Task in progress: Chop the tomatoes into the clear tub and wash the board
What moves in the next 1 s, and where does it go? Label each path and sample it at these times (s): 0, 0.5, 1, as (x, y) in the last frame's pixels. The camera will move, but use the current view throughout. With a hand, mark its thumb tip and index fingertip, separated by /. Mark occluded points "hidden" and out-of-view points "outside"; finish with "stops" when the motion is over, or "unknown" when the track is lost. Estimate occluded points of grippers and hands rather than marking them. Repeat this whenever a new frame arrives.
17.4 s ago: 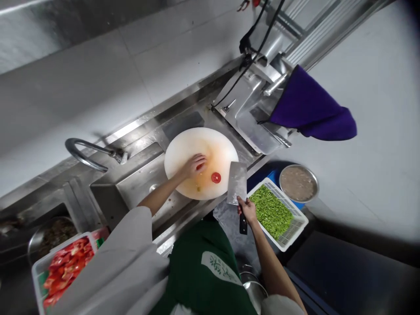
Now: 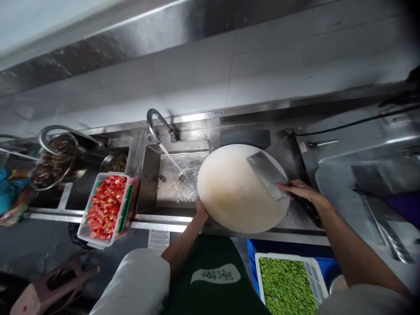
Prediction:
cleaver with black handle: (272, 178) (255, 178) (251, 180)
round white cutting board: (243, 188) (225, 172) (224, 172)
curved steel faucet spout: (154, 116) (154, 116) (164, 116)
left hand: (203, 192)/(206, 195) (185, 163)/(187, 167) (175, 125)/(179, 129)
right hand: (276, 184)/(286, 188) (254, 183)/(256, 191) (251, 183)/(252, 194)

